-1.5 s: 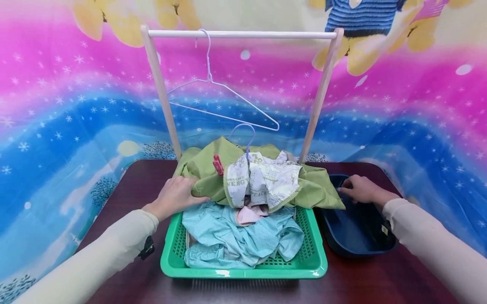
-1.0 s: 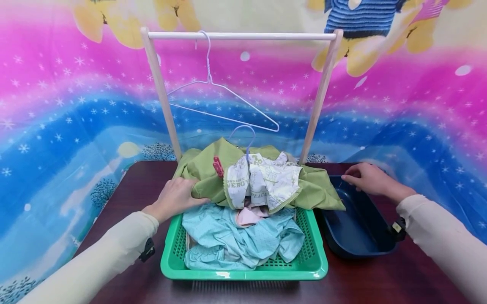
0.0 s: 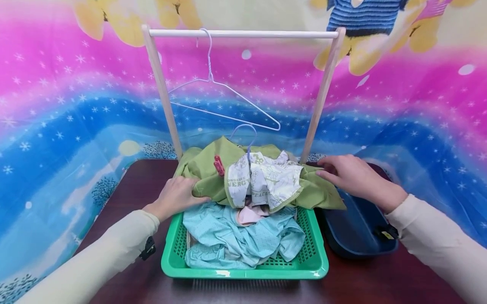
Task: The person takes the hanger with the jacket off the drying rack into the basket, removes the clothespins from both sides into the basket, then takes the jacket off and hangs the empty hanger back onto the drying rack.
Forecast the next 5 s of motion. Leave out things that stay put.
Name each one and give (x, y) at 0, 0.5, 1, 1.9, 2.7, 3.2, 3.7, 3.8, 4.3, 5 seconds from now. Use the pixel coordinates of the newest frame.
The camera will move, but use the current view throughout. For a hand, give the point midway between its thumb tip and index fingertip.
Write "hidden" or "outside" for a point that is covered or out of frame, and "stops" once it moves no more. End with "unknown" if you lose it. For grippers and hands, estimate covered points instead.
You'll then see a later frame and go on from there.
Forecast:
red clothespin: (219, 165) (219, 165) (219, 165) (219, 165) (218, 162) (219, 165) (215, 161) (214, 161) (218, 162) (240, 166)
green jacket with white printed lining: (255, 178) (255, 178) (249, 178) (223, 180) (228, 184) (232, 185) (232, 186) (232, 186) (234, 187) (241, 186)
lavender-blue wire hanger: (249, 152) (249, 152) (249, 152) (249, 151) (250, 145) (251, 144) (252, 143) (252, 142) (252, 141) (249, 145)
right hand: (319, 171) (300, 171) (274, 179) (232, 178) (216, 164) (219, 166) (214, 162) (213, 160) (217, 168) (239, 170)

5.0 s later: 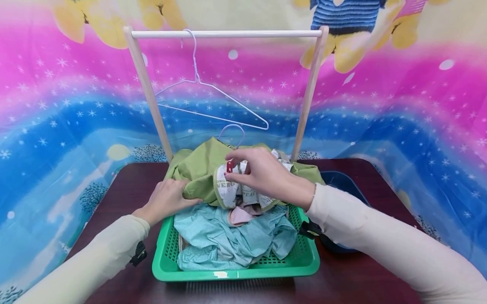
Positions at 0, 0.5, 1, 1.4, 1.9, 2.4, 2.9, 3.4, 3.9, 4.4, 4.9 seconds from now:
red clothespin: (229, 166) (246, 169) (259, 168) (275, 166) (295, 164) (318, 165) (329, 171) (339, 174) (339, 187) (337, 195) (336, 198)
green jacket with white printed lining: (232, 186) (236, 180) (244, 178) stops
right hand: (226, 170) (245, 168) (260, 165) (277, 161) (299, 157) (323, 161) (337, 165) (346, 170) (344, 188) (340, 199) (338, 202)

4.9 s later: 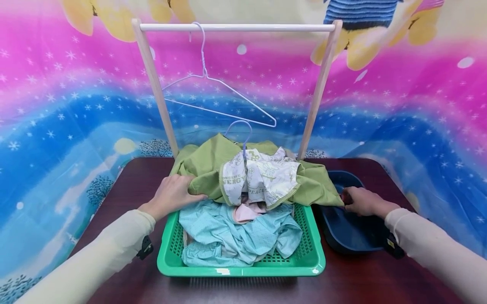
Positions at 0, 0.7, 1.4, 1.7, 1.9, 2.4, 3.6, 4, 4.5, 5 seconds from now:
red clothespin: (344, 198) (341, 206) (338, 207) (338, 207) (338, 207) hidden hidden hidden hidden hidden
green jacket with white printed lining: (252, 175) (252, 175) (253, 176) (253, 174) (254, 172) (252, 166) (261, 157) (263, 154) (263, 154) (257, 174)
lavender-blue wire hanger: (245, 149) (244, 149) (245, 147) (244, 145) (245, 142) (243, 132) (236, 119) (227, 116) (215, 108) (223, 114)
left hand: (200, 196) (199, 196) (200, 196) (200, 194) (199, 192) (198, 186) (194, 180) (191, 178) (188, 175) (192, 176)
right hand: (345, 202) (345, 207) (351, 194) (346, 177) (328, 164) (272, 165) (311, 137) (331, 134) (319, 135) (270, 190)

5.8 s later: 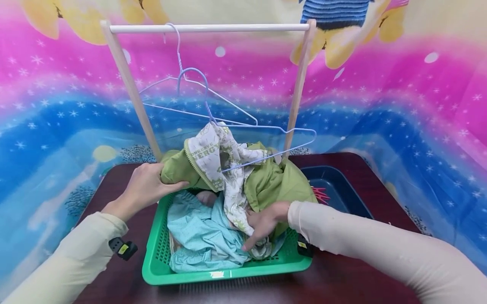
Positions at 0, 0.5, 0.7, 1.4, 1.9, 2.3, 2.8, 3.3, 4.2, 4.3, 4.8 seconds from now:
green jacket with white printed lining: (243, 175) (244, 178) (245, 179) (246, 183) (245, 189) (243, 187) (240, 183) (240, 180) (239, 179) (239, 179) (243, 191)
lavender-blue wire hanger: (212, 120) (213, 122) (215, 124) (222, 129) (234, 138) (240, 135) (242, 125) (246, 124) (271, 121) (278, 114) (282, 102)
left hand: (178, 183) (180, 185) (180, 186) (178, 189) (181, 186) (188, 171) (217, 159) (188, 148) (148, 145) (147, 145) (197, 196)
right hand: (243, 233) (248, 222) (253, 213) (278, 155) (282, 164) (282, 169) (279, 171) (284, 173) (309, 166) (311, 164) (307, 157)

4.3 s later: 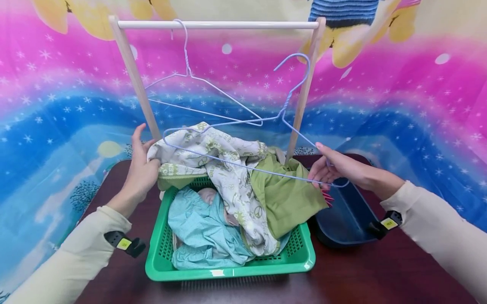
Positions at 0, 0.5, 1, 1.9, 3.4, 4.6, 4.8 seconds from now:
green jacket with white printed lining: (242, 177) (246, 190) (243, 192) stops
lavender-blue wire hanger: (283, 112) (287, 100) (277, 114) (279, 126) (290, 72) (277, 68) (276, 67)
left hand: (152, 141) (200, 193) (219, 227) (225, 233) (220, 217) (219, 212) (219, 211)
right hand: (315, 164) (312, 157) (310, 164) (317, 171) (323, 122) (311, 111) (310, 114)

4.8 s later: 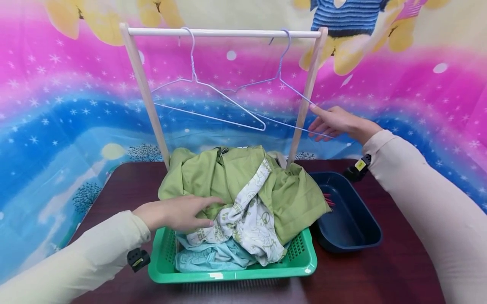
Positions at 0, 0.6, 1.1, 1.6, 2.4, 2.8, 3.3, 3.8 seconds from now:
left hand: (222, 214) (220, 209) (218, 204) (213, 194) (193, 163) (190, 159) (188, 167) (187, 145)
right hand: (312, 119) (322, 130) (324, 138) (319, 154) (301, 169) (302, 179) (297, 178) (295, 159)

